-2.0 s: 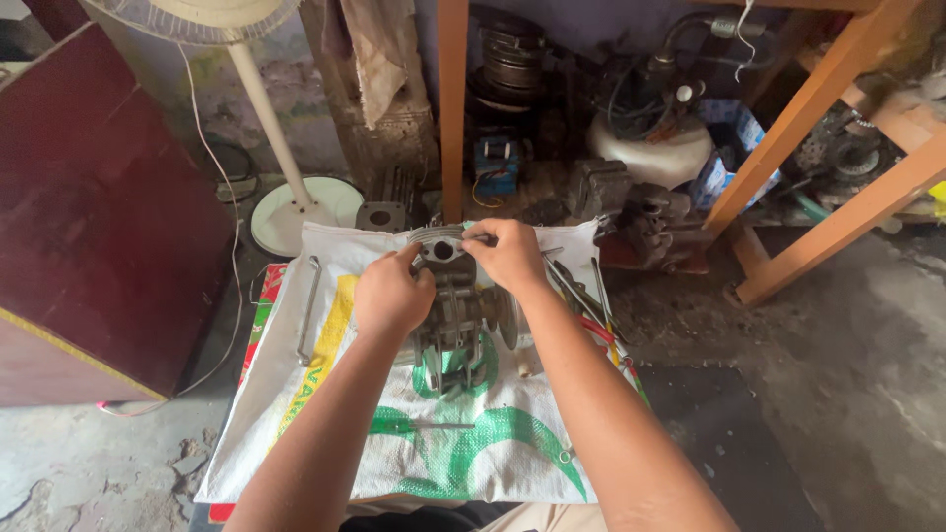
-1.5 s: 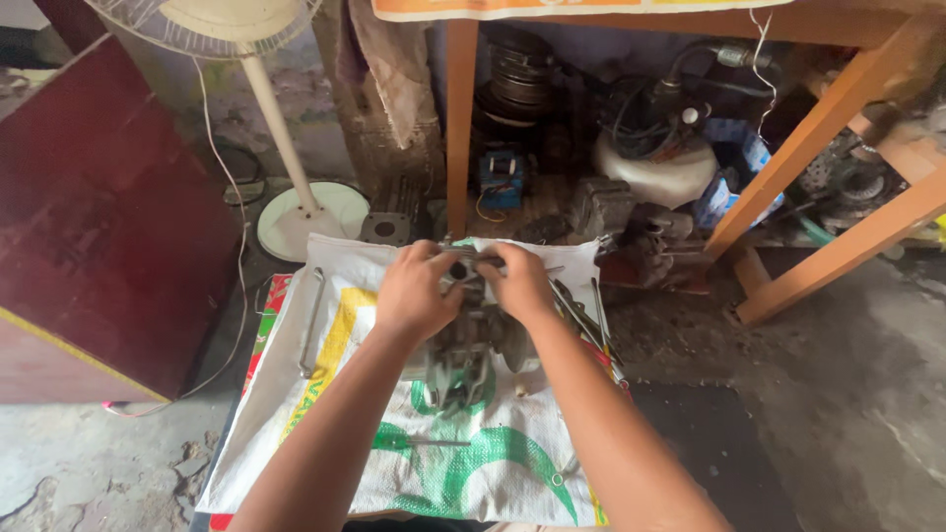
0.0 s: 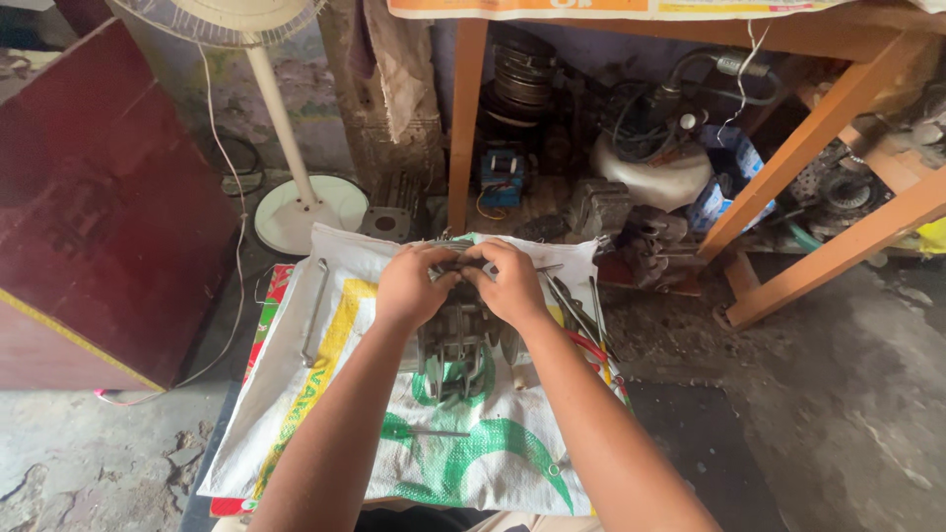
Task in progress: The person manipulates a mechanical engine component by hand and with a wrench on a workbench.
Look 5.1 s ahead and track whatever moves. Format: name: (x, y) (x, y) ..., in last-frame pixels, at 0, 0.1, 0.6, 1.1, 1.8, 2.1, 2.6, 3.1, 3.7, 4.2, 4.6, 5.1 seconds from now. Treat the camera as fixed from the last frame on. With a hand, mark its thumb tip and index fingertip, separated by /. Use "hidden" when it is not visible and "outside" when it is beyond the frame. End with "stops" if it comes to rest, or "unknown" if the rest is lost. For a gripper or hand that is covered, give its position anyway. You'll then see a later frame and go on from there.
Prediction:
small dark metal bolt: (471, 263) (471, 262) (474, 261) (471, 263) (468, 260) (469, 259) (473, 262) (472, 261) (474, 262) (500, 244) (493, 254) (479, 255)
right hand: (465, 272)/(467, 258) (465, 271)/(467, 258) (469, 270)/(472, 256) (466, 270)/(466, 258) (469, 266)/(467, 252) (471, 267)/(466, 253) (468, 273)/(465, 261) (471, 268)/(467, 252) (466, 269)/(466, 252) (494, 243)/(498, 233) (480, 256)/(481, 245) (471, 259)/(466, 244)

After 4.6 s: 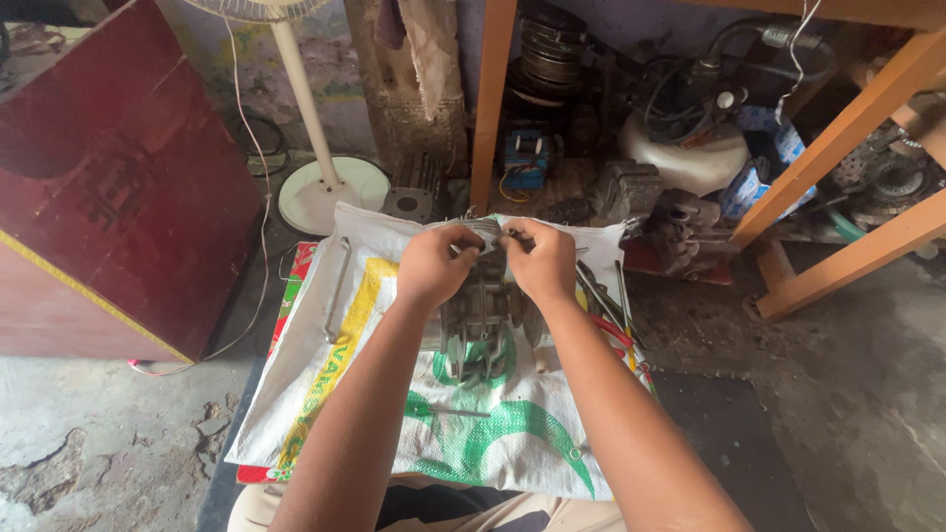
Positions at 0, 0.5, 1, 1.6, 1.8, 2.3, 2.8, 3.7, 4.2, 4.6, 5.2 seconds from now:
small dark metal bolt: (517, 236) (504, 237) (504, 237) (506, 238) (511, 238) (533, 237) (530, 267) (533, 275) hidden hidden hidden
left hand: (476, 253)/(477, 243) (478, 254)/(477, 247) (479, 255)/(478, 248) (476, 252)/(474, 244) (477, 253)/(475, 245) (469, 260)/(465, 254) (469, 258)/(464, 254) stops
right hand: (504, 238)/(505, 227) (496, 241)/(491, 225) (490, 243)/(505, 234) (492, 244)/(498, 230) (491, 244)/(506, 236) (519, 241)/(529, 209) (513, 268)/(520, 259) (523, 279)/(532, 269) (534, 285)/(536, 287) (537, 317)/(541, 309) (567, 326)/(572, 299)

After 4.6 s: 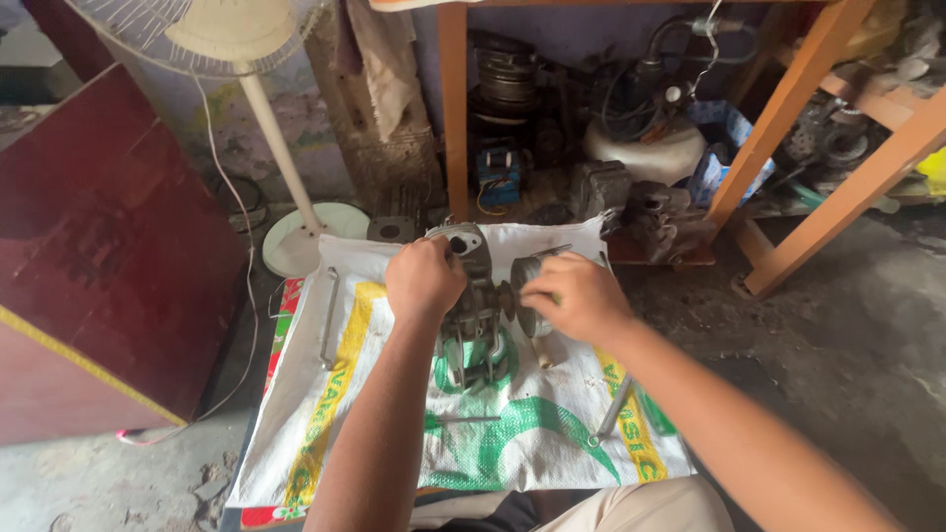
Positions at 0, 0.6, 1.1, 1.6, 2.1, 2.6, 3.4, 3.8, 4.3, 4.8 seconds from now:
silver socket wrench: (616, 403) (616, 403) (616, 403) (616, 403) (620, 392) (553, 285) (524, 251) (517, 254) (526, 225) (558, 218)
left hand: (453, 257)/(445, 258) (452, 254)/(443, 255) (451, 253)/(443, 254) (453, 255)/(444, 255) (453, 254)/(443, 255) (452, 247)/(449, 244) (485, 277)/(499, 262) (482, 274)/(495, 267) (470, 272)/(490, 263) (467, 267)/(478, 257)
right hand: (528, 302)/(531, 294) (561, 316)/(562, 290) (620, 313)/(622, 298) (627, 317)/(625, 291) (633, 391)/(614, 389) (569, 298)/(560, 282) (558, 249)/(554, 255) (543, 245)/(541, 247) (515, 186)/(516, 195) (618, 143)/(589, 186)

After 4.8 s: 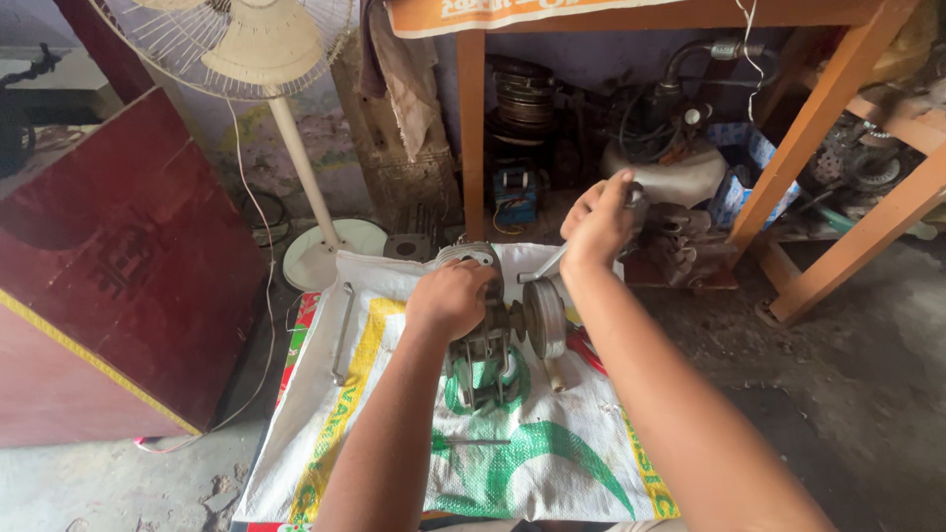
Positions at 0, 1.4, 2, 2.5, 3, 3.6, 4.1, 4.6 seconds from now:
silver socket wrench: (568, 248) (537, 243) (534, 245) (536, 246) (522, 243) (474, 273) (535, 240) (529, 248)
left hand: (480, 290)/(491, 280) (490, 294)/(494, 283) (489, 294)/(487, 288) (478, 283)/(471, 250) (474, 284)/(469, 250) (468, 273)/(461, 271) (479, 278)/(469, 243) (487, 277)/(472, 253)
right hand: (632, 169)/(602, 211) (549, 164)/(541, 211) (539, 171)/(538, 211) (563, 177)/(534, 184) (519, 168)/(529, 218) (460, 224)/(450, 258) (575, 157)/(553, 199) (564, 170)/(555, 211)

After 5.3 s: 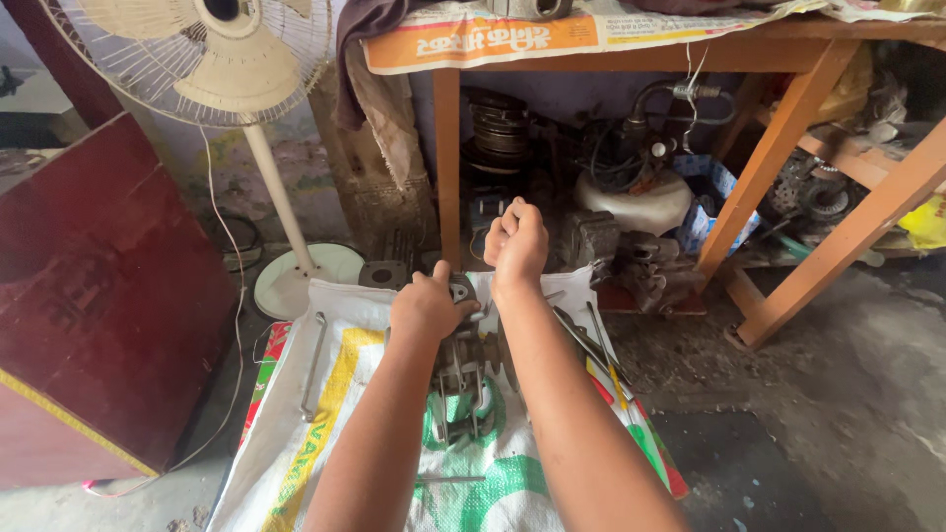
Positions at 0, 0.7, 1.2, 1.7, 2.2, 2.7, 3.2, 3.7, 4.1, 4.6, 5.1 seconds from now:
silver socket wrench: (504, 270) (507, 278) (505, 278) (507, 289) (520, 319) (517, 358) (517, 369) (520, 359) (521, 357) (525, 344) (518, 270)
right hand: (520, 201)/(520, 233) (523, 209)/(523, 239) (526, 215)/(525, 245) (532, 235)/(531, 267) (552, 300)/(547, 329) (554, 377)/(536, 404) (515, 400)/(521, 404) (560, 359)/(544, 390) (582, 359)/(558, 383) (587, 326)/(554, 354) (563, 194)/(538, 231)

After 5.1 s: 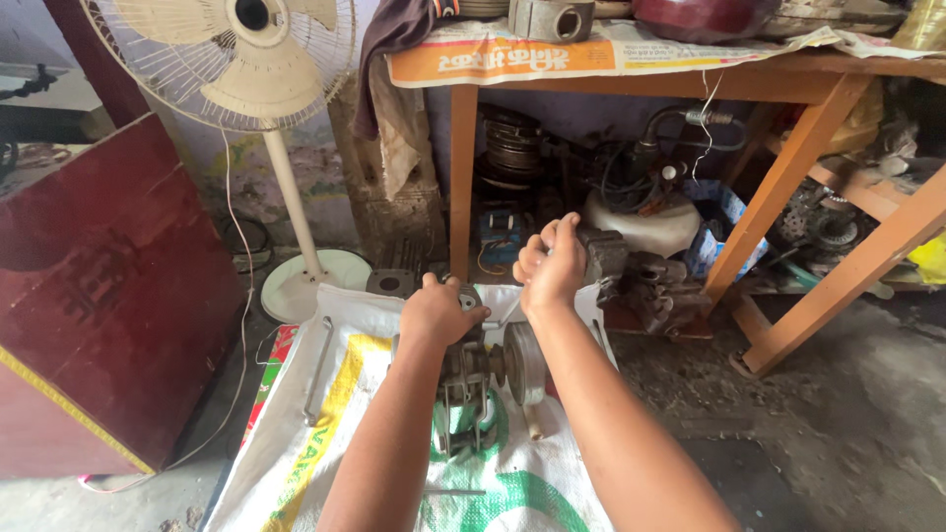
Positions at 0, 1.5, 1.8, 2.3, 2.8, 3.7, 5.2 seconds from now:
silver socket wrench: (532, 282) (506, 290) (513, 302) (528, 366) (497, 388) (504, 388) (492, 322)
left hand: (488, 315)/(453, 285) (488, 313)/(454, 285) (489, 316)/(456, 288) (488, 316)/(455, 288) (485, 316)/(452, 287) (486, 314)/(455, 286) (472, 279)/(453, 282)
right hand: (579, 210)/(553, 246) (530, 217)/(525, 253) (545, 235)/(535, 271) (539, 347)/(527, 380) (510, 458)/(497, 449) (488, 457)/(509, 455) (490, 334)/(489, 312)

